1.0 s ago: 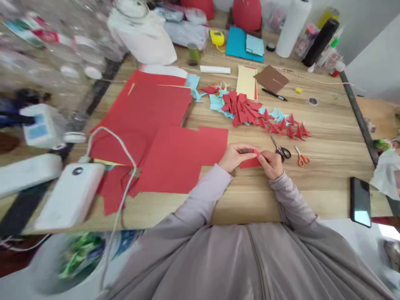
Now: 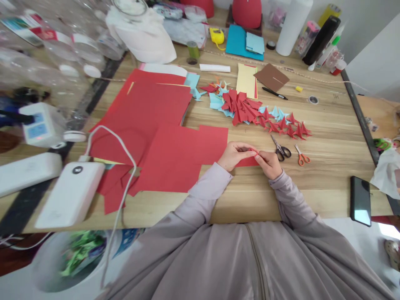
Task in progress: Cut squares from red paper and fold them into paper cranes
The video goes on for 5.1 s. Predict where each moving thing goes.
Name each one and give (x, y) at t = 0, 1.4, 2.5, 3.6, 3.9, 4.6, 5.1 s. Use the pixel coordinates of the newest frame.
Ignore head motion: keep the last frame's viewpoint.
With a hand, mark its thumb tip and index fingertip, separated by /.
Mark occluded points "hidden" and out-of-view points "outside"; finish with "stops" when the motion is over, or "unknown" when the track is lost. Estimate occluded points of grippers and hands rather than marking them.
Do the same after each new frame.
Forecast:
left hand: (258, 154)/(256, 151) (256, 148)/(252, 147) (257, 147)/(252, 147) (254, 145)/(250, 148) (252, 144)/(249, 147) (256, 149)/(249, 138) (257, 151)/(252, 139)
right hand: (255, 156)/(257, 164) (251, 156)/(253, 155) (253, 152)/(254, 155) (255, 151)/(256, 155) (254, 151)/(256, 155) (253, 153)/(255, 154) (256, 150)/(258, 157)

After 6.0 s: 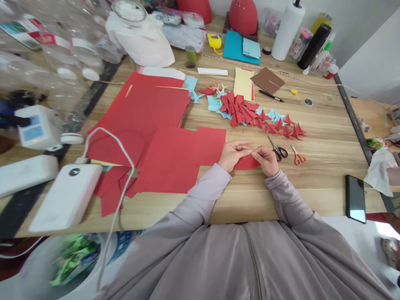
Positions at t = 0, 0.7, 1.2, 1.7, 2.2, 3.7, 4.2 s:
small folded red paper: (248, 162) (246, 163) (244, 161) (246, 161) (246, 159) (247, 158) (256, 146)
left hand: (254, 152)/(252, 144) (254, 152)/(250, 147) (251, 150)/(247, 145) (252, 150)/(250, 146) (248, 141)/(248, 139) (249, 146)/(247, 139) (249, 144)/(246, 139)
right hand: (252, 152)/(254, 157) (249, 155)/(254, 159) (250, 156)/(250, 156) (249, 155)/(252, 158) (249, 154)/(252, 157) (252, 152)/(253, 156) (255, 150)/(256, 144)

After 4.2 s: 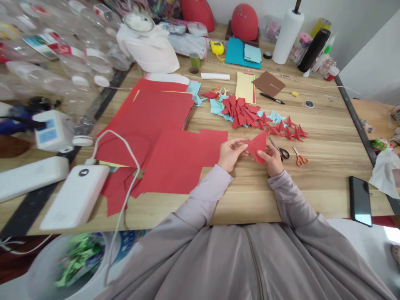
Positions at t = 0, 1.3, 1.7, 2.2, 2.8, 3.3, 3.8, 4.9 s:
left hand: (251, 146)/(247, 141) (254, 152)/(252, 154) (253, 152)/(251, 154) (254, 151)/(251, 153) (255, 150)/(254, 153) (258, 158)/(253, 158) (260, 157)/(256, 159) (261, 156)/(256, 158)
right hand: (257, 151)/(258, 145) (252, 156)/(256, 147) (253, 155)/(256, 149) (255, 153)/(263, 139) (255, 153)/(259, 145) (257, 154)/(264, 139) (260, 150)/(262, 141) (254, 153)/(257, 156)

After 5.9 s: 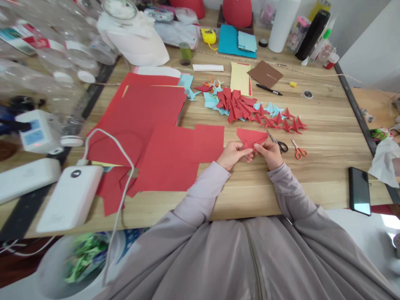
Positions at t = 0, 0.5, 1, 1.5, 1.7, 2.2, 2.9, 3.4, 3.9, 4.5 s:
right hand: (253, 145)/(256, 151) (253, 145)/(255, 151) (253, 145)/(256, 151) (255, 143)/(255, 152) (251, 147)/(253, 150) (252, 145)/(254, 149) (256, 143)/(259, 155) (253, 144)/(255, 156) (253, 146)/(257, 160) (256, 144)/(261, 161)

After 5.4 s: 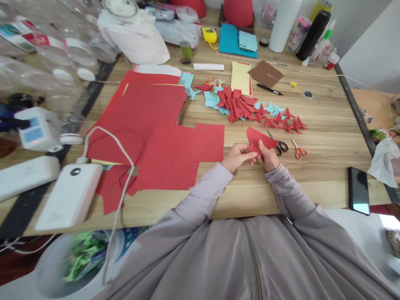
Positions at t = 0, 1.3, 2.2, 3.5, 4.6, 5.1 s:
left hand: (260, 155)/(256, 157) (257, 149)/(250, 153) (253, 144)/(245, 146) (242, 134)/(244, 130) (253, 144)/(247, 132) (261, 153)/(251, 147)
right hand: (260, 140)/(257, 157) (257, 144)/(256, 161) (246, 151)/(250, 159) (246, 150)/(250, 157) (254, 144)/(254, 149) (255, 142)/(254, 152)

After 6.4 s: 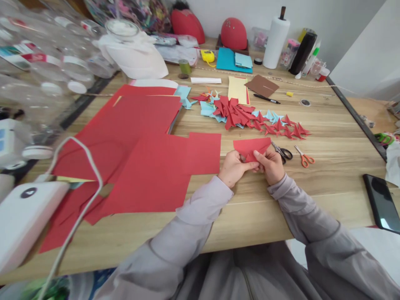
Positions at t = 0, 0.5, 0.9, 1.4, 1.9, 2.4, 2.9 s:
left hand: (266, 166)/(257, 163) (260, 157)/(251, 149) (253, 152)/(244, 157) (252, 151)/(248, 149) (250, 145)/(244, 156) (238, 138)/(240, 142) (243, 145)/(240, 142)
right hand: (255, 151)/(260, 165) (255, 150)/(262, 162) (248, 156)/(253, 167) (245, 161)/(250, 169) (247, 160)/(251, 168) stops

